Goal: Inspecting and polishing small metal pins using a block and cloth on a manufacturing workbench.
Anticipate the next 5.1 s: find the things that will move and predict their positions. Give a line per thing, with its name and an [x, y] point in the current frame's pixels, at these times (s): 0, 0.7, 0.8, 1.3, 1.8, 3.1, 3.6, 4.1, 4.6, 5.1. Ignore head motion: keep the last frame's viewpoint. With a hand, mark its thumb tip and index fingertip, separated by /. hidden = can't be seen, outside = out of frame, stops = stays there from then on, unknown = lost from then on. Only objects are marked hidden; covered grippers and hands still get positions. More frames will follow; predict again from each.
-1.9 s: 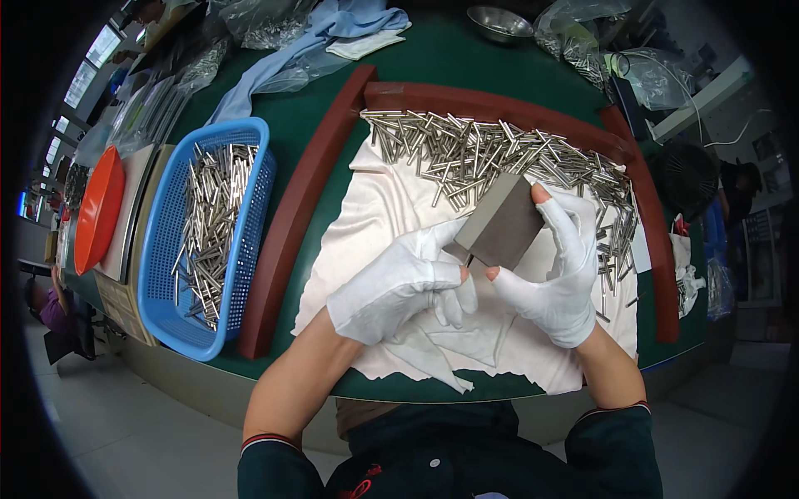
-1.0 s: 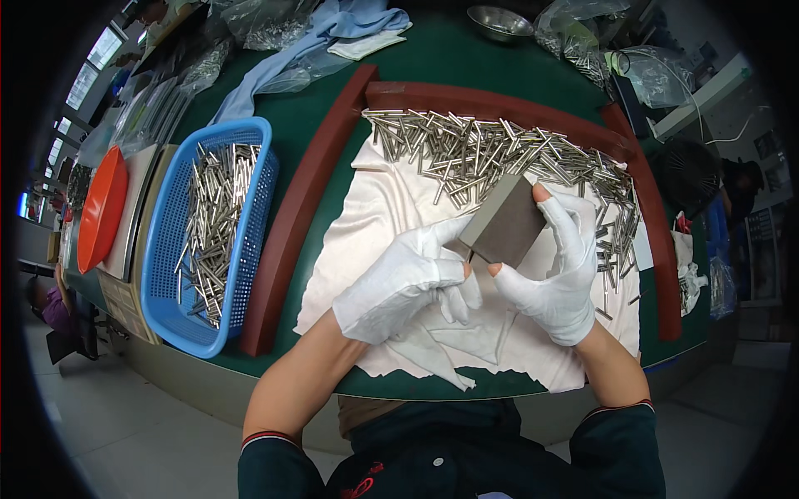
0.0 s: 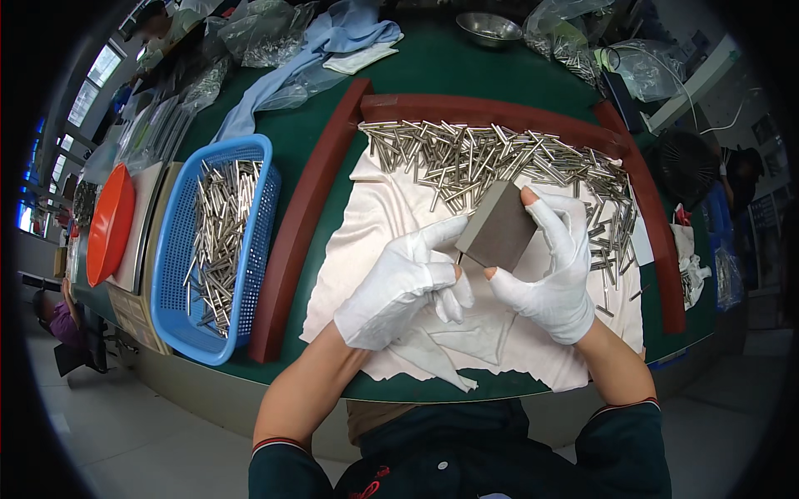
gray sanding block: [498, 227] [504, 222] [496, 216] [496, 220] [501, 218] [493, 223] [492, 226] [494, 228] [495, 231] [524, 214]
small metal pin: [461, 256] [461, 234] [465, 252] [474, 261] [475, 258] [475, 268] [472, 268] [475, 269] [466, 251] [457, 233]
left hand: [457, 270]/[472, 236] [450, 259]/[467, 216] [455, 261]/[470, 219] [457, 268]/[477, 226] [465, 266]/[479, 230] [465, 277]/[486, 242] [466, 268]/[481, 246] [465, 280]/[475, 231] [459, 279]/[472, 227] [450, 268]/[453, 213]
right hand: [489, 269]/[521, 188] [494, 263]/[535, 183] [489, 261]/[529, 182] [489, 263]/[531, 182] [489, 262]/[539, 184] [486, 268]/[533, 187] [487, 269]/[531, 192] [486, 273]/[534, 198] [483, 274]/[536, 210] [509, 255]/[562, 188]

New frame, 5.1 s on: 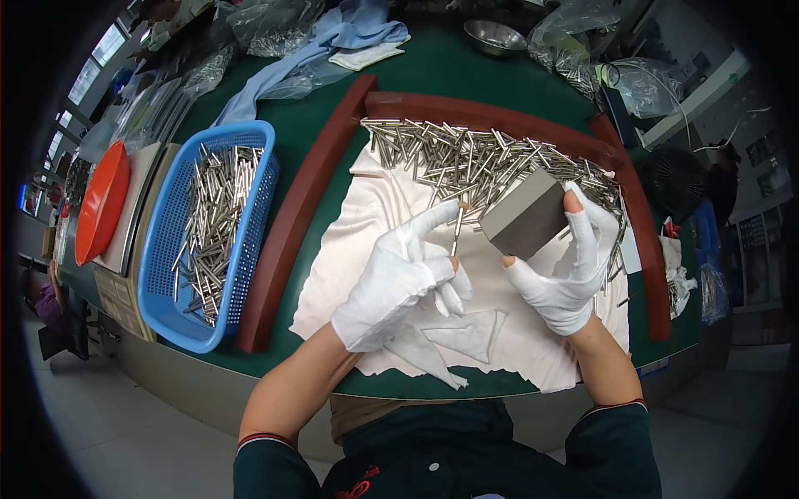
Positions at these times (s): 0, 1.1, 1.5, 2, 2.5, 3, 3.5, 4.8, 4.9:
gray sanding block: [524, 216] [497, 225] [501, 227] [521, 219] [507, 222] [495, 227] [501, 224] [497, 220] [491, 221]
small metal pin: [457, 231] [469, 264] [471, 263] [458, 228] [464, 233] [476, 271] [473, 259] [473, 257] [467, 258]
left hand: [450, 265]/[454, 212] [458, 281]/[471, 231] [469, 275]/[476, 230] [452, 268]/[458, 215] [450, 269]/[451, 212] [464, 278]/[469, 230] [462, 274]/[473, 230] [453, 266]/[477, 237] [453, 272]/[481, 246]
right hand: [506, 256]/[564, 192] [490, 272]/[528, 189] [493, 272]/[526, 190] [515, 262]/[548, 181] [499, 265]/[537, 185] [491, 270]/[527, 187] [485, 268]/[534, 189] [486, 262]/[532, 188] [481, 262]/[525, 187]

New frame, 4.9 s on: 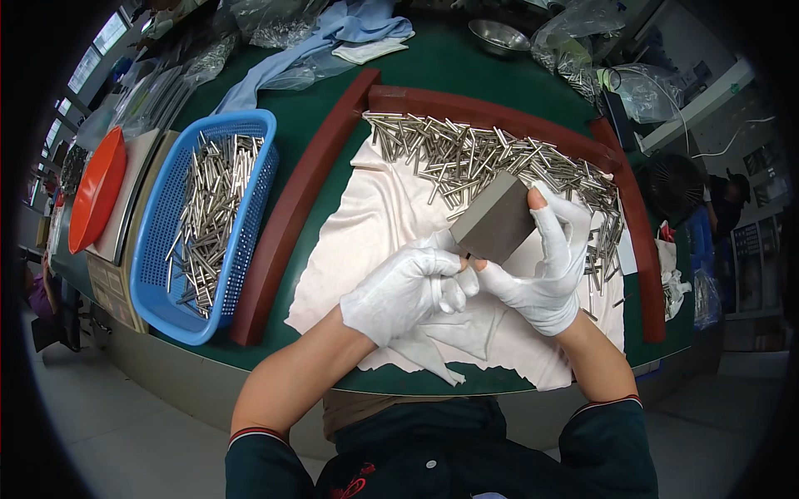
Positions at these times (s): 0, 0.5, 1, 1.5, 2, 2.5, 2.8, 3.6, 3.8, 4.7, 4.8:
gray sanding block: [494, 220] [511, 219] [507, 219] [500, 220] [503, 218] [500, 220] [500, 221] [497, 228] [498, 228] [511, 217] [521, 216]
small metal pin: [468, 256] [462, 236] [463, 235] [461, 242] [467, 240] [469, 246] [468, 250] [467, 259] [468, 256] [461, 212] [455, 220]
left hand: [455, 269]/[481, 244] [439, 255]/[472, 209] [445, 259]/[472, 210] [457, 251]/[460, 215] [454, 255]/[469, 218] [453, 260]/[468, 221] [455, 267]/[466, 223] [461, 277]/[481, 236] [454, 272]/[472, 226] [455, 253]/[455, 199] [451, 249]/[447, 193]
right hand: [482, 260]/[530, 187] [498, 259]/[547, 187] [492, 260]/[536, 188] [494, 258]/[528, 190] [493, 257]/[526, 188] [496, 258]/[525, 187] [497, 260]/[520, 189] [502, 267]/[519, 193] [497, 268]/[520, 193] [507, 254]/[548, 194] [509, 252]/[555, 191]

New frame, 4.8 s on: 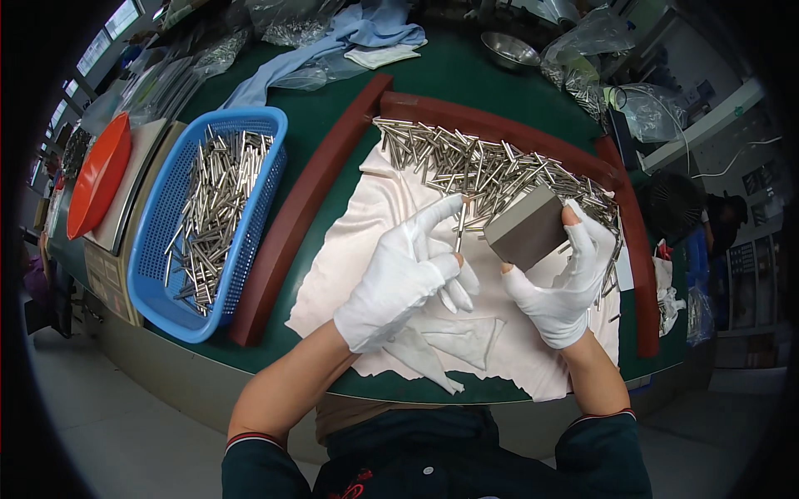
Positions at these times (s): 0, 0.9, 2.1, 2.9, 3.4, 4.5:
gray sanding block: [526, 228] [509, 233] [507, 238] [508, 230] [584, 190] [611, 181]
small metal pin: [461, 228] [470, 239] [470, 253] [463, 242] [382, 200] hidden
left hand: [456, 258]/[453, 201] [454, 272]/[462, 218] [458, 283]/[463, 234] [451, 256]/[465, 218] [354, 204]/[364, 194] [483, 233]/[486, 219]
right hand: [511, 263]/[562, 205] [498, 272]/[542, 200] [502, 275]/[530, 204] [499, 263]/[549, 205] [557, 212]/[613, 178] [598, 186]/[627, 182]

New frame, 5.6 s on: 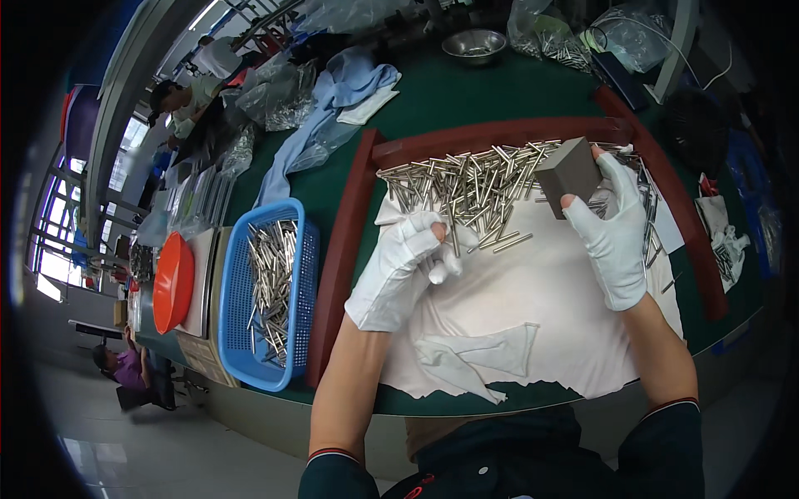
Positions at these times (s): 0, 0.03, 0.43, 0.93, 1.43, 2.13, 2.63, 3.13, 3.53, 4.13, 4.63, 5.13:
gray sanding block: [568, 176] [565, 178] [553, 193] [557, 192] [555, 191] [522, 222] [510, 236] [510, 235] [507, 234] [510, 238] stops
small metal pin: [453, 233] [448, 229] [440, 233] [449, 235] [455, 242] [476, 246] [487, 269] [481, 268] [495, 271] [489, 270] [481, 264] [484, 264]
left hand: [435, 222]/[447, 232] [431, 225]/[444, 233] [437, 256]/[438, 233] [447, 252]/[458, 225] [454, 260]/[464, 230] [471, 275]/[472, 229] [488, 281]/[493, 240] [481, 277]/[491, 257] [493, 292]/[503, 252] [486, 286]/[493, 241] [483, 276]/[491, 243] [482, 279]/[492, 255]
right hand: [558, 199]/[587, 154] [555, 206]/[585, 158] [545, 218]/[569, 164] [550, 216]/[573, 163] [549, 217]/[572, 166] [527, 261]/[538, 184] [517, 278]/[521, 196] [514, 275]/[523, 192] [509, 280]/[521, 195] [513, 278]/[525, 195] [515, 275]/[532, 194] [513, 277]/[533, 198]

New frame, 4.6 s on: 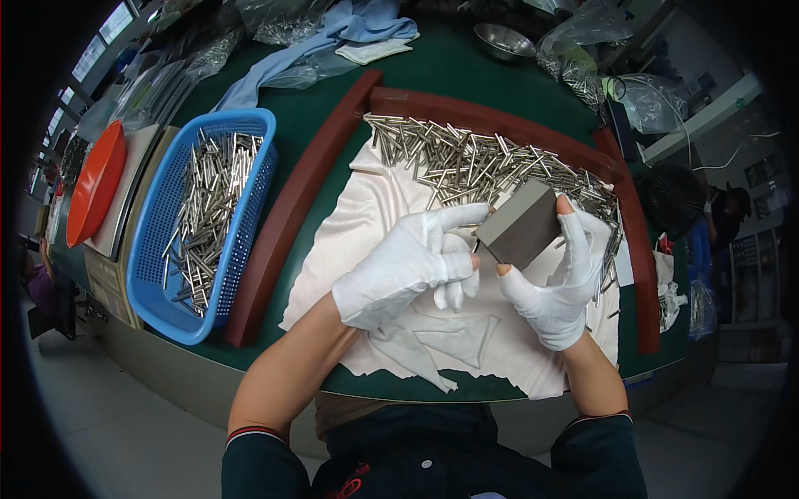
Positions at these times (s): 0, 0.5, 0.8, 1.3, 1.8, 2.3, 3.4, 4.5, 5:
left hand: [484, 257]/[486, 226] [477, 260]/[482, 238] [483, 258]/[487, 228] [484, 258]/[497, 233] [476, 247]/[486, 215] [470, 252]/[492, 231] [480, 262]/[494, 237] [464, 258]/[490, 230] [476, 261]/[485, 220]
right hand: [499, 265]/[558, 195] [495, 266]/[555, 199] [493, 265]/[557, 197] [496, 262]/[561, 194] [497, 259]/[560, 193] [497, 260]/[560, 194] [489, 261]/[541, 191] [496, 264]/[557, 201] [495, 266]/[560, 211]

